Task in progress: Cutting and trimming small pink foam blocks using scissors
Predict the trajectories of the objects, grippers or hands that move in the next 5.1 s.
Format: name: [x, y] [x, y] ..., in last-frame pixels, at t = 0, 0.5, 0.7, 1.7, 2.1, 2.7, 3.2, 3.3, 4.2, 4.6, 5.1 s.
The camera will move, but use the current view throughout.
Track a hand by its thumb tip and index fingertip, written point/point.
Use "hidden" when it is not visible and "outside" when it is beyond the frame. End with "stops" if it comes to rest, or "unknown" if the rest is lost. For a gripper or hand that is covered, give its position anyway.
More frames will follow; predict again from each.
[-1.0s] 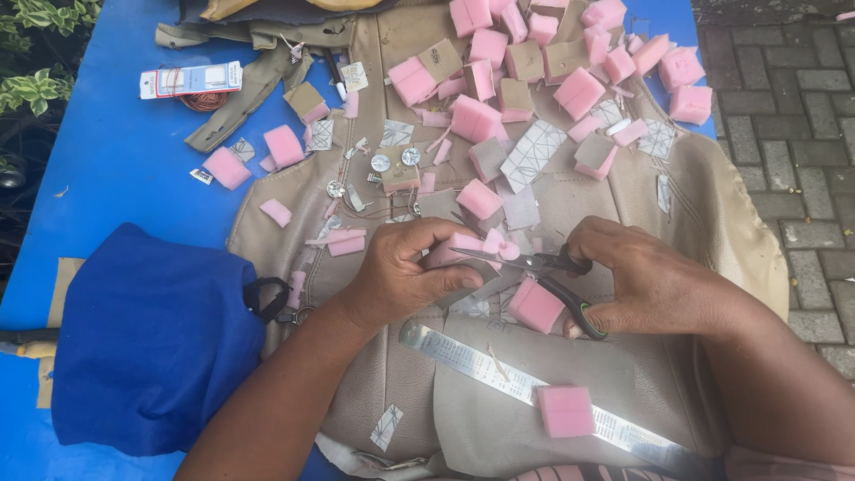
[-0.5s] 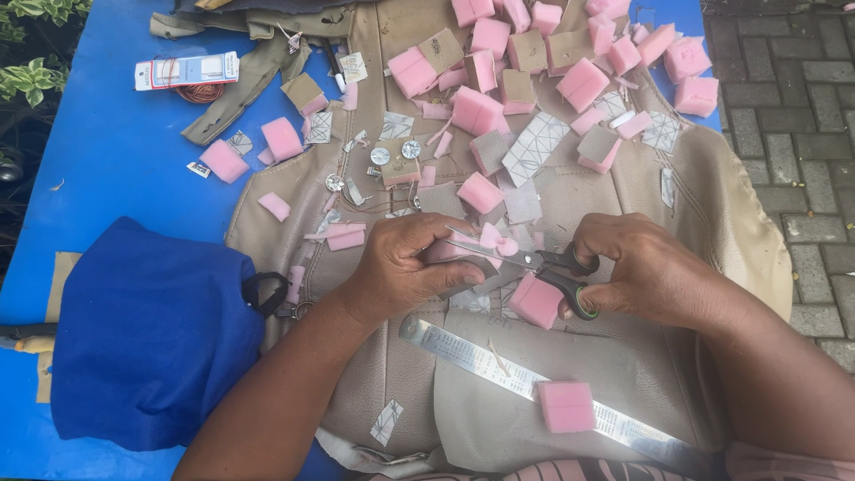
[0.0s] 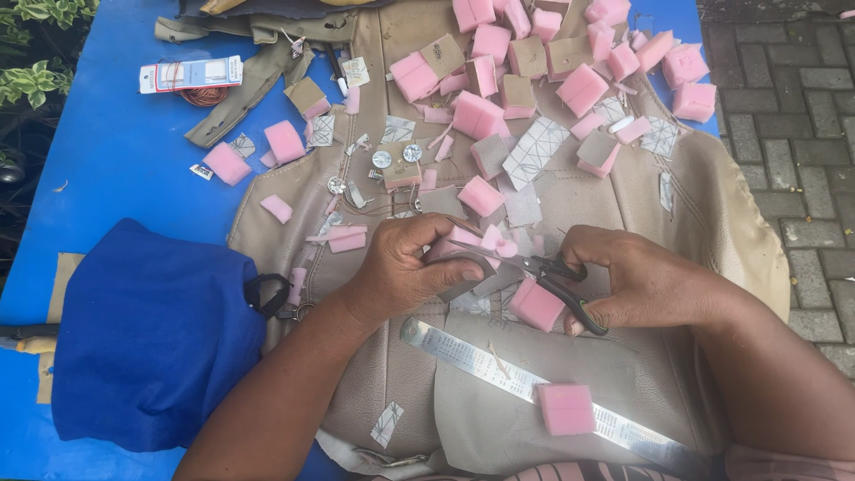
scissors with black and green handles: [530, 266] [525, 257] [528, 251] [529, 222] stops
pink foam strip with grey fabric backing: [461, 259] [463, 255] [464, 256] [482, 254] [504, 257] [509, 261] [523, 249] [519, 249] [518, 268] [527, 295] [536, 295]
left hand: [479, 274]/[462, 242] [469, 256]/[449, 248] [478, 257]/[464, 249] [451, 217]/[433, 214] [465, 234]/[442, 231] [463, 245]/[480, 225] [508, 278]/[489, 208] [500, 271]/[483, 201] [488, 278]/[496, 207] [525, 321]/[502, 234] [522, 320]/[520, 252]
right hand: [564, 325]/[588, 283] [549, 301]/[570, 281] [553, 293]/[570, 277] [573, 251]/[573, 240] [539, 263]/[539, 221] [548, 253]/[536, 243] [544, 268]/[544, 235] [556, 249]/[544, 236] [569, 294]/[537, 262] [555, 302]/[544, 288] [565, 283]/[565, 278]

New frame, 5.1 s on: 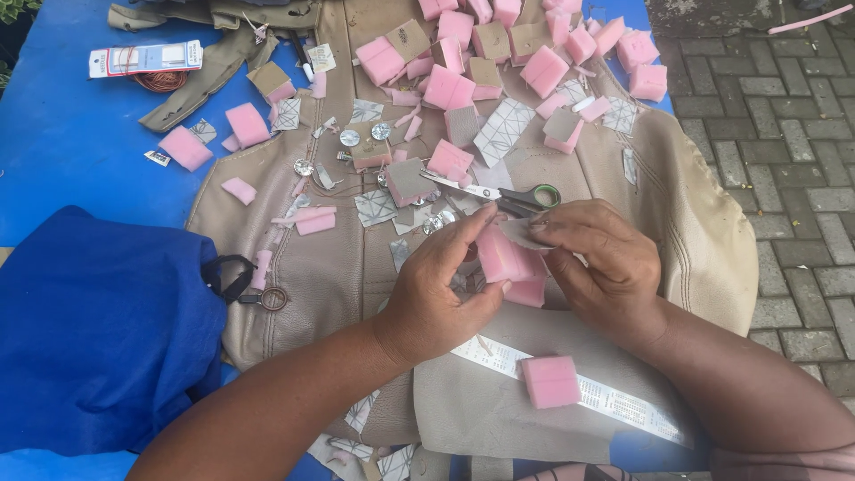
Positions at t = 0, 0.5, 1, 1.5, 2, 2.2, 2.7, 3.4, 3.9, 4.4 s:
pink foam strip with grey fabric backing: [509, 253] [504, 253] [496, 254] [497, 258] [504, 261] [506, 237] [496, 218] [484, 222] [492, 213] [490, 217]
left hand: [497, 281]/[490, 206] [498, 280]/[490, 205] [497, 278]/[489, 221] [495, 275]/[488, 207] [503, 278]/[500, 216] [483, 250]/[468, 207] [461, 221]/[458, 203] [451, 207]/[447, 189] [418, 194]/[445, 176] [464, 218]/[451, 188]
right hand: [537, 240]/[536, 232] [523, 246]/[515, 250] [519, 249]/[505, 254] [515, 284]/[514, 260] [500, 297]/[507, 249] [506, 269]/[522, 212] [525, 256]/[555, 186] [536, 216]/[518, 196] [523, 239]/[524, 200] [519, 244]/[516, 211]

